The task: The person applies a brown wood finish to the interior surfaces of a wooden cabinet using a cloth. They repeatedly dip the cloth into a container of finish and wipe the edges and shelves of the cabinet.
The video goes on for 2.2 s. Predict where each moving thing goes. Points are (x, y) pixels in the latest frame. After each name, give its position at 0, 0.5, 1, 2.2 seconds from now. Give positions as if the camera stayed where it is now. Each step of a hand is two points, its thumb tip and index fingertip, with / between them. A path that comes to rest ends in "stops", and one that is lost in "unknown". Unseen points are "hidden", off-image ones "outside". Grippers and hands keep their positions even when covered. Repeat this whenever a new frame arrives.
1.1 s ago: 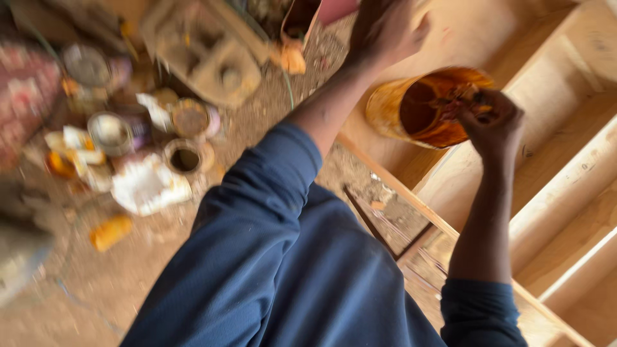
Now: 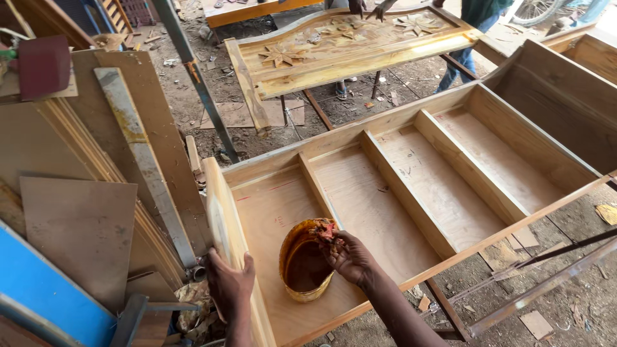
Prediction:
finish-stained crumpled cloth: (326, 235) (329, 238) (329, 246) (475, 303)
left hand: (246, 256)/(211, 251) (248, 257)/(215, 250) (247, 257)/(214, 249) (233, 268)/(202, 261)
right hand: (335, 231)/(330, 233) (339, 234)/(331, 237) (337, 243)/(333, 246) (492, 311)/(475, 303)

